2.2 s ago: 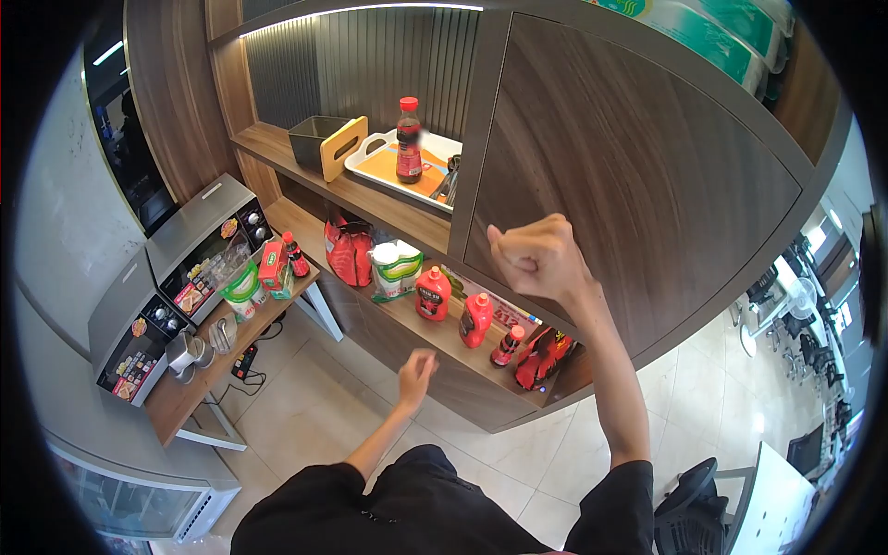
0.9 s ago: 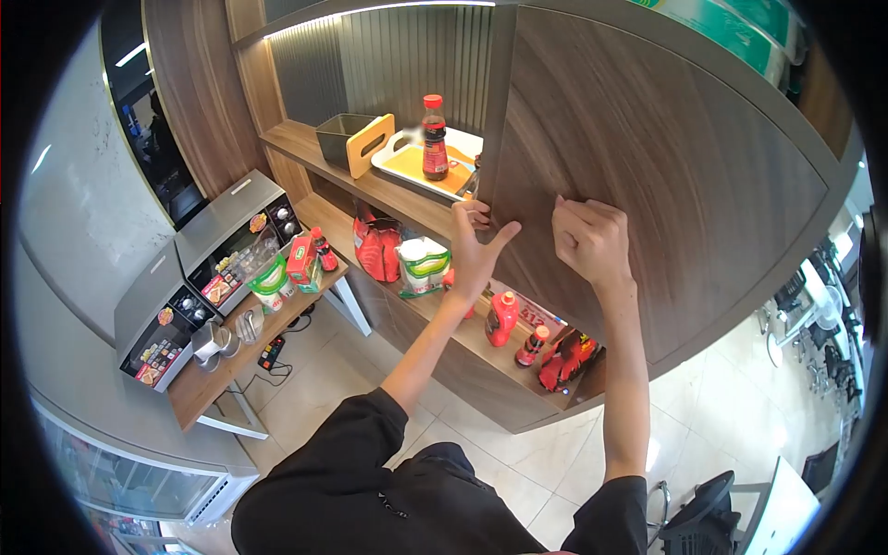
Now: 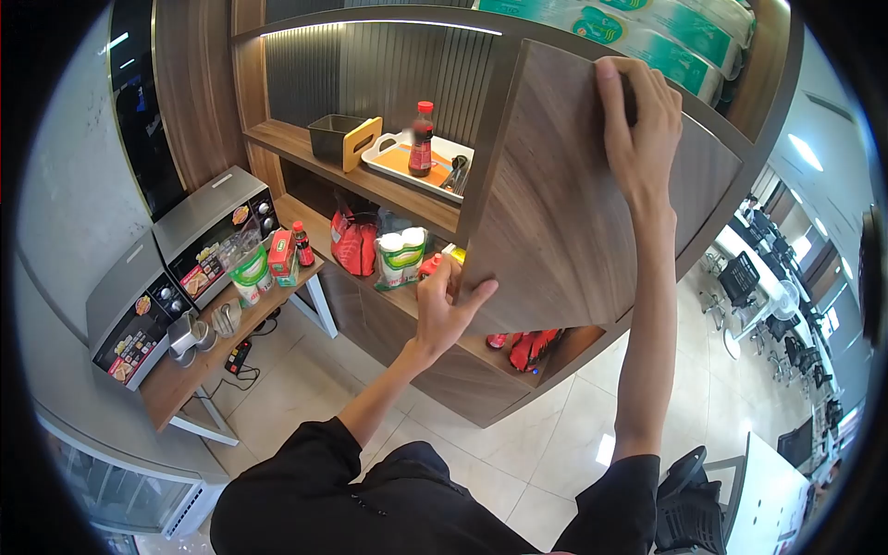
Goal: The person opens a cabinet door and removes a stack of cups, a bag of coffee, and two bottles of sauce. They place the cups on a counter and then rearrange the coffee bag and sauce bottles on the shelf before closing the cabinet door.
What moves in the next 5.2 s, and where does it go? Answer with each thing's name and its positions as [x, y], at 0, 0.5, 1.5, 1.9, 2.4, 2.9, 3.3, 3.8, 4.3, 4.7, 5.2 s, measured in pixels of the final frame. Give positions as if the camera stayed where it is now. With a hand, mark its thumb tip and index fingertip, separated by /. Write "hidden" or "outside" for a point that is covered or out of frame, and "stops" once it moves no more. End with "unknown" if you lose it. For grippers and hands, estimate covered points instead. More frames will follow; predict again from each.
dark wooden cabinet door: [583, 201] [662, 248] [726, 299] [718, 302] [688, 354] [674, 347] [689, 365] [700, 358] stops
red and black G7 coffee bag: [531, 347] [531, 347] [531, 347] [531, 347] [531, 347] [531, 347] [531, 347] [542, 331] [537, 332] [530, 342] [520, 358]
left hand: [492, 282]/[463, 286] [580, 371]/[584, 281] [656, 463]/[653, 437] [635, 472]/[616, 454] [622, 444]/[606, 436] [522, 365]/[511, 358] [538, 334]/[526, 319] [535, 325]/[525, 334] [534, 356]/[535, 348] [521, 368]/[523, 359] [496, 380]/[499, 377]
right hand: [600, 69]/[601, 66] [741, 118]/[711, 120] [841, 285]/[801, 300] [816, 302]/[813, 305] [835, 323]/[827, 331] [681, 384]/[678, 382] [628, 439]/[627, 438] [621, 453]/[622, 452] [541, 367]/[555, 363] [550, 324]/[557, 330] [543, 336]/[535, 346]

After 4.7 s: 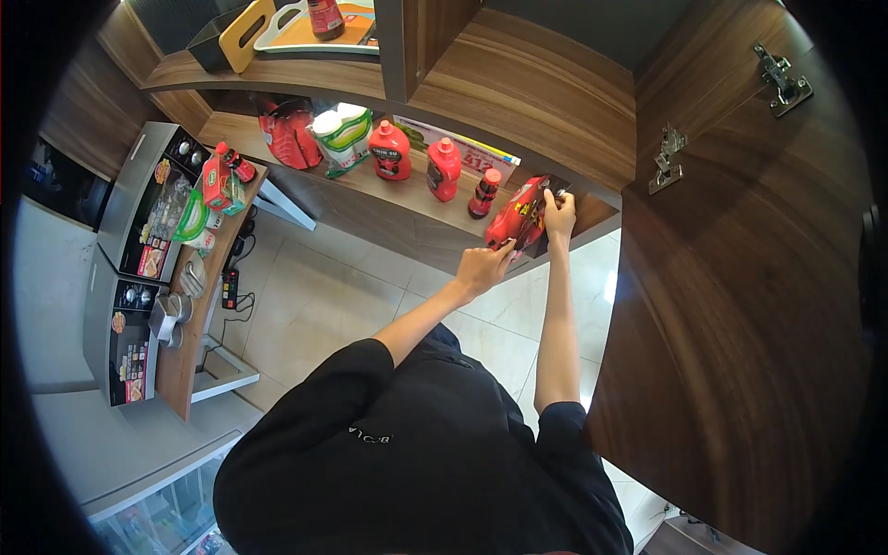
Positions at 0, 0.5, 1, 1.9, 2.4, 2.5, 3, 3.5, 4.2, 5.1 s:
red and black G7 coffee bag: [519, 218] [507, 254] [473, 271] [539, 83] [538, 29] [551, 24] outside outside outside outside
left hand: [512, 255]/[514, 241] [481, 282]/[483, 277] [435, 337]/[436, 328] [510, 188]/[447, 100] [509, 154]/[473, 63] [508, 139]/[483, 49] [497, 86]/[488, 48] [497, 85]/[492, 61] [439, 237]/[438, 195] [393, 157]/[385, 132]
right hand: [544, 191]/[553, 195] [536, 215]/[526, 226] [533, 219]/[510, 230] [647, 8]/[630, 14] [542, 113]/[552, 111] [536, 110]/[551, 107] [514, 78]/[528, 69] [530, 50]/[551, 49] [459, 195]/[468, 165] [420, 158]/[446, 152]

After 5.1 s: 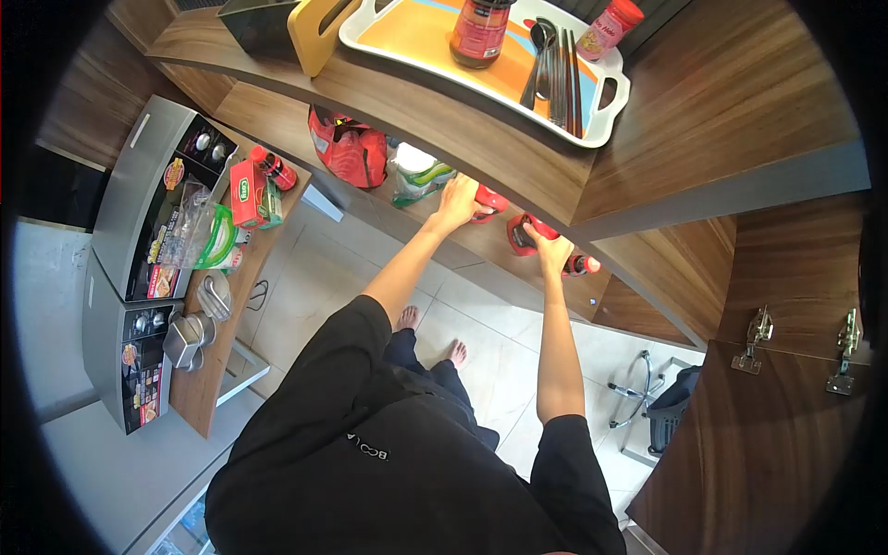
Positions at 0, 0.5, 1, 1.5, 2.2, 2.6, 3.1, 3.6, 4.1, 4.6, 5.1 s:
large red Chin-Su sauce bottle: [484, 203] [484, 218] [472, 260] [515, 337] [733, 354] [748, 310] [745, 280] [732, 237] [735, 238] [742, 198] [755, 191]
large red Chin-Su sauce bottle: [530, 232] [526, 242] [521, 269] [579, 361] [748, 398] [747, 346] [739, 318] [749, 307] [744, 301] [746, 290] [744, 287]
left hand: [489, 212]/[484, 178] [483, 233]/[484, 200] [470, 273]/[479, 247] [523, 354]/[527, 317] [735, 377]/[755, 322] [750, 335]/[758, 277] [727, 317]/[722, 243] [706, 261]/[700, 207] [705, 263]/[699, 204] [722, 223]/[696, 159] [716, 209]/[709, 153]
right hand: [524, 226]/[548, 219] [521, 239]/[545, 230] [512, 277]/[534, 252] [571, 361]/[602, 346] [762, 391]/[785, 388] [763, 333]/[786, 331] [725, 315]/[754, 318] [727, 322]/[748, 346] [707, 319]/[705, 360] [711, 309]/[713, 331] [713, 300]/[742, 296]

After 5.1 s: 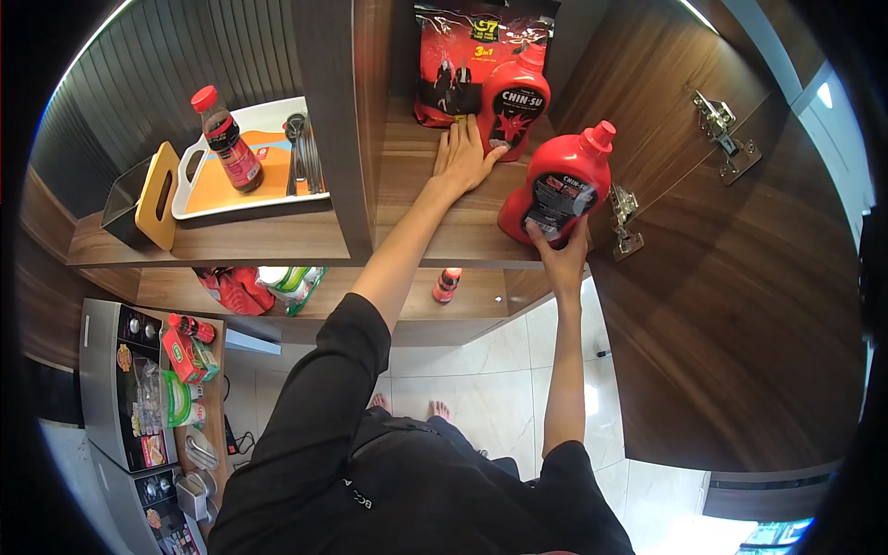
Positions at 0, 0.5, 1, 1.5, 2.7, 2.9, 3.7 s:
red and black G7 coffee bag: [477, 60] [477, 60] [477, 60] [477, 60] [483, 58] [485, 61] [493, 88]
large red Chin-Su sauce bottle: [513, 105] [532, 100] [525, 94] [532, 92] [563, 74] stops
large red Chin-Su sauce bottle: [559, 187] [566, 159] [535, 159] [539, 135] [554, 121] [556, 121] [557, 105]
left hand: [504, 149]/[467, 112] [518, 144]/[490, 114] [511, 143]/[485, 114] [507, 146]/[492, 132] [461, 88]/[422, 84] [458, 99]/[425, 96] [475, 154]/[465, 163]
right hand: [526, 223]/[571, 196] [536, 188]/[586, 183] [503, 203]/[544, 198] [505, 163]/[564, 151] [522, 157]/[572, 149] [523, 164]/[573, 144] [523, 135]/[576, 128]

